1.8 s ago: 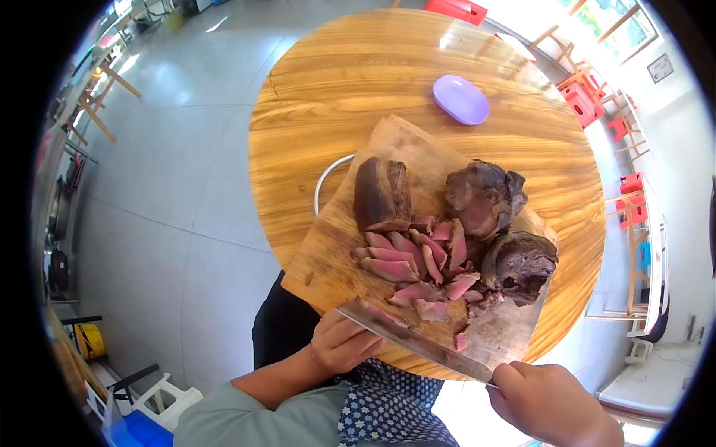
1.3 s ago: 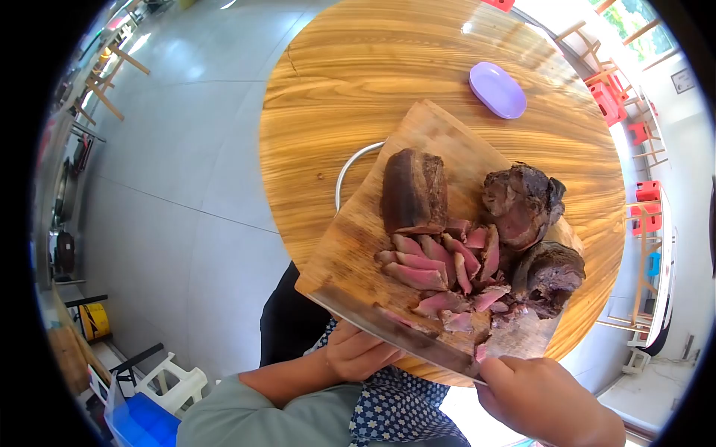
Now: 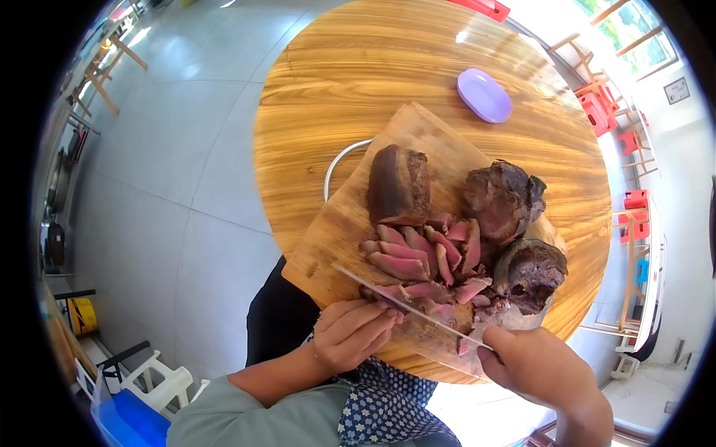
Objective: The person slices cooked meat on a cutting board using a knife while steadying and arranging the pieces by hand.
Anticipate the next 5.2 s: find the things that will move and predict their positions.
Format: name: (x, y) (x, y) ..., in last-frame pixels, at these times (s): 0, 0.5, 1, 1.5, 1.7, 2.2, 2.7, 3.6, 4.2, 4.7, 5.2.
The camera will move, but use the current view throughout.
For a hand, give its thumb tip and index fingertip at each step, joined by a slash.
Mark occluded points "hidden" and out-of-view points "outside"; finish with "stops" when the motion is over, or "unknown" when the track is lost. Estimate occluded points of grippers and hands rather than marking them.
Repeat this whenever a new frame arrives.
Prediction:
steel cleaver: (416, 312) (420, 337) (412, 339) (372, 269) (532, 255) (582, 328) stops
pile of pink meat slices: (425, 254) (425, 254) (425, 254) (425, 254) (425, 254) (430, 257) (457, 279) (441, 249) (434, 257) (460, 275) (461, 243)
left hand: (385, 321)/(392, 313) (388, 329)/(388, 322) (381, 327)/(381, 319) (387, 329)/(388, 323) (391, 334)/(389, 331) (394, 305)/(408, 280) (458, 314)/(474, 259) (443, 334)/(458, 320) (418, 223)/(407, 134) (454, 338)/(497, 308) (472, 300)/(487, 298)
right hand: (480, 363)/(496, 355) (473, 386)/(492, 379) (469, 377)/(484, 371) (430, 326)/(438, 309) (524, 335)/(518, 331) (554, 357)/(547, 353) (549, 356)/(546, 350) (549, 355)/(547, 349) (550, 355)/(549, 344) (550, 355)/(544, 355) (547, 356)/(545, 353)

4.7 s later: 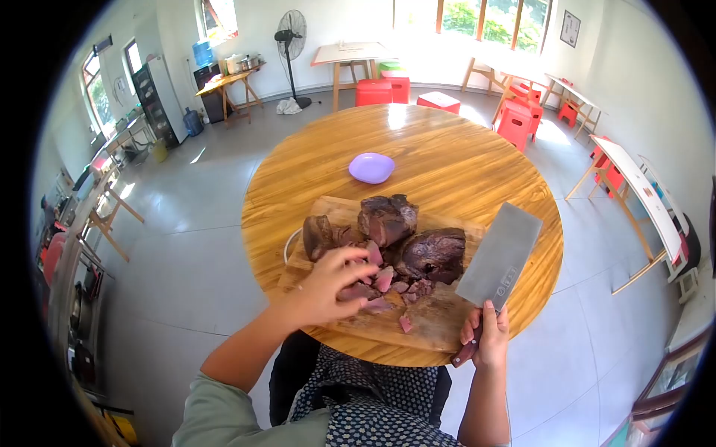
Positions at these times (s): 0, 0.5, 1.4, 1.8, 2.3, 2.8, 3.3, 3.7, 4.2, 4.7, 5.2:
steel cleaver: (498, 264) (499, 264) (499, 264) (441, 305) (431, 346) (427, 300) (470, 290) (468, 285) (487, 270) (432, 262) (334, 279)
rectangular block of cooked meat: (318, 236) (318, 236) (318, 236) (318, 236) (318, 236) (318, 236) (318, 236) (318, 236) (317, 230) (281, 226) (280, 303)
pile of pink meat slices: (369, 274) (370, 259) (350, 263) stops
small pink meat scrap: (405, 323) (405, 323) (392, 317) (388, 320) (387, 319) (391, 313) (386, 323) stops
left hand: (362, 302)/(374, 270) (379, 283)/(385, 276) (392, 327)/(392, 318) (378, 334)/(383, 324) (375, 333)/(386, 319) (378, 329)/(385, 318) (390, 316)/(390, 311) outside (324, 249)/(312, 207) (290, 239)/(264, 203) (287, 327)/(263, 281)
right hand: (489, 302)/(486, 306) (487, 304)/(484, 304) (488, 304)/(485, 302) (476, 355)/(485, 337) (468, 384)/(478, 378) (461, 344)/(466, 346) (474, 334)/(471, 334) (473, 333)/(470, 328) (487, 311)/(483, 306) (462, 314)/(466, 319) (375, 300)/(386, 293)

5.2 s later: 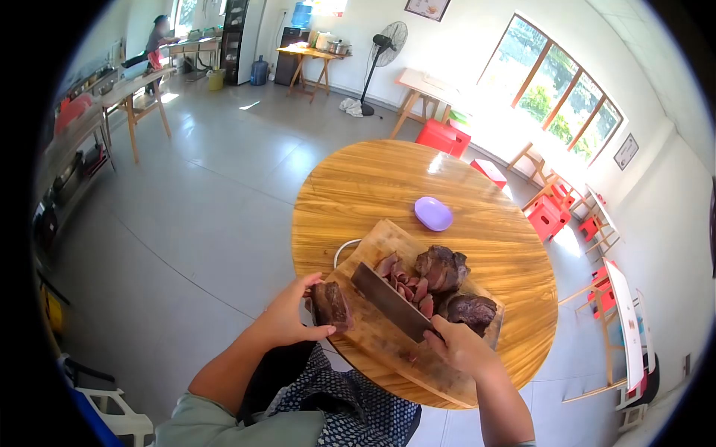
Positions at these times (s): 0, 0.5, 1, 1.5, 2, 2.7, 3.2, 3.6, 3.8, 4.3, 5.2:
steel cleaver: (395, 305) (407, 275) (498, 321) (517, 344) (516, 349) (524, 351) (525, 345) (526, 345) (525, 342) stops
rectangular block of cooked meat: (330, 305) (364, 301) (368, 307) stops
pile of pink meat slices: (405, 283) (403, 283) (402, 283) (401, 283) (401, 283) (401, 283) (410, 294) (415, 291) (409, 270) (406, 264) (410, 280)
left hand: (332, 332)/(319, 276) (368, 322)/(367, 275) (392, 250)/(392, 237) (397, 224)/(399, 217) (402, 265)/(398, 249) (395, 241)/(399, 226) (394, 293)/(416, 290) (406, 291)/(426, 281) (415, 325)/(436, 318) (411, 312)/(425, 309) (406, 284)/(424, 264)
right hand: (426, 337)/(437, 334) (427, 303)/(430, 310) (498, 367)/(494, 360) (509, 389)/(508, 382) (507, 390)/(506, 384) (515, 389)/(512, 381) (520, 372)/(512, 370) (517, 370)/(511, 369) (514, 370)/(509, 369) stops

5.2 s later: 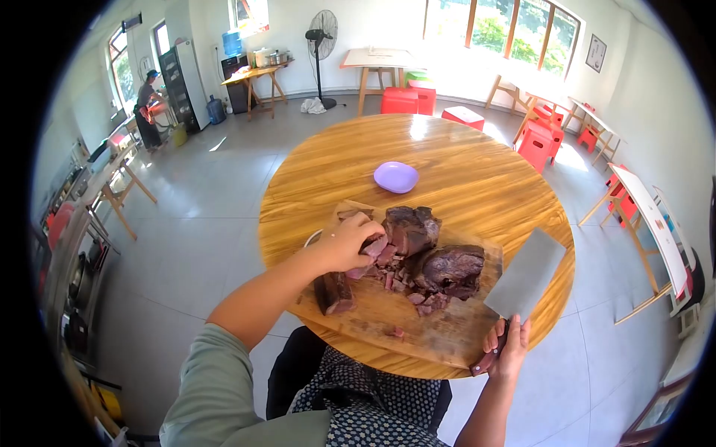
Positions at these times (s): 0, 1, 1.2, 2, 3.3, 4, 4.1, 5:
pile of pink meat slices: (375, 253) (371, 246) (366, 252) (365, 244) (384, 251) (384, 251) (378, 232) (367, 234)
small pink meat scrap: (397, 333) (397, 333) (397, 333) (397, 333) (397, 333) (397, 333) (397, 333) (385, 302)
left hand: (371, 258)/(381, 232) (357, 264)/(360, 251) (360, 243)/(361, 232) (355, 264)/(356, 248) (409, 249)/(400, 199) (395, 252)/(401, 218) (381, 276)/(389, 247) (385, 305)/(384, 300)

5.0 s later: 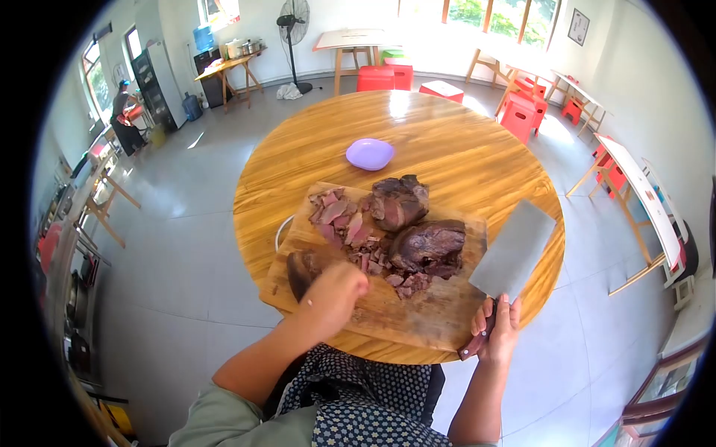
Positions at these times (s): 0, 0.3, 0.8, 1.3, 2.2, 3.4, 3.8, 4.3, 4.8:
steel cleaver: (511, 257) (515, 257) (517, 259) (519, 259) (517, 256) (471, 333) (476, 326) (465, 339) (440, 319)
large dark oval meat chunk: (428, 247) (428, 247) (428, 247) (436, 239) (435, 251) (429, 271) (425, 271) (428, 274) (429, 277)
left hand: (362, 290)/(360, 285) (394, 270)/(392, 251) (404, 297)/(416, 290) (442, 279)/(448, 258) (428, 297)/(444, 283) (416, 323)/(423, 308) (422, 316)/(419, 300) (411, 320)/(411, 304) (409, 325)/(408, 308)
right hand: (505, 297)/(504, 296) (507, 297)/(503, 300) (505, 300)/(504, 299) (504, 299)/(503, 296) (507, 299)/(504, 295) (505, 378)/(513, 372) (504, 376)/(513, 373) (494, 386)/(503, 381) (462, 370)/(472, 367)

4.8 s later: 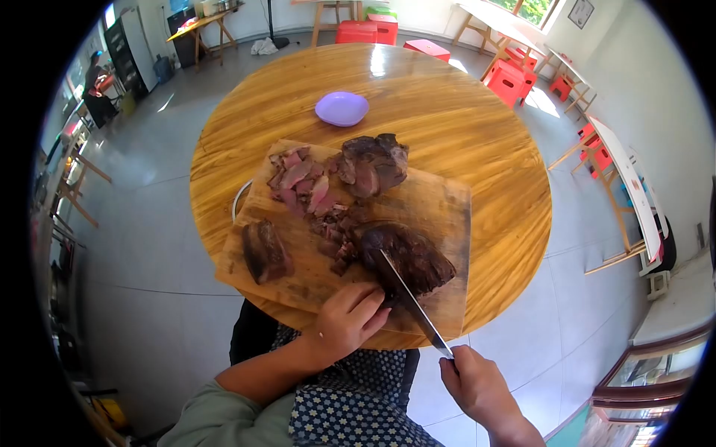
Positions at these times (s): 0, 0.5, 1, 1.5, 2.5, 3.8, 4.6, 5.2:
steel cleaver: (417, 306) (397, 294) (386, 301) (398, 308) (408, 270) (412, 263) (398, 292) (459, 286)
large dark oval meat chunk: (406, 258) (403, 261) (401, 264) (399, 264) (380, 257) (426, 241) (415, 235) (415, 235)
small dark meat piece: hidden hidden hidden hidden (344, 301) (378, 297) (376, 301) hidden
left hand: (382, 312)/(381, 294) (381, 311)/(380, 295) (375, 316)/(378, 300) (373, 317)/(370, 301) (346, 312)/(333, 300) (377, 288)/(376, 277) (377, 303)/(379, 290) (393, 284)/(392, 272)
right hand: (441, 365)/(452, 363) (421, 357)/(432, 354) (419, 367)/(429, 365) (421, 371)/(435, 371) (428, 341)/(440, 334) (451, 316)/(457, 307) (438, 341)/(450, 337) (469, 348)/(477, 351)

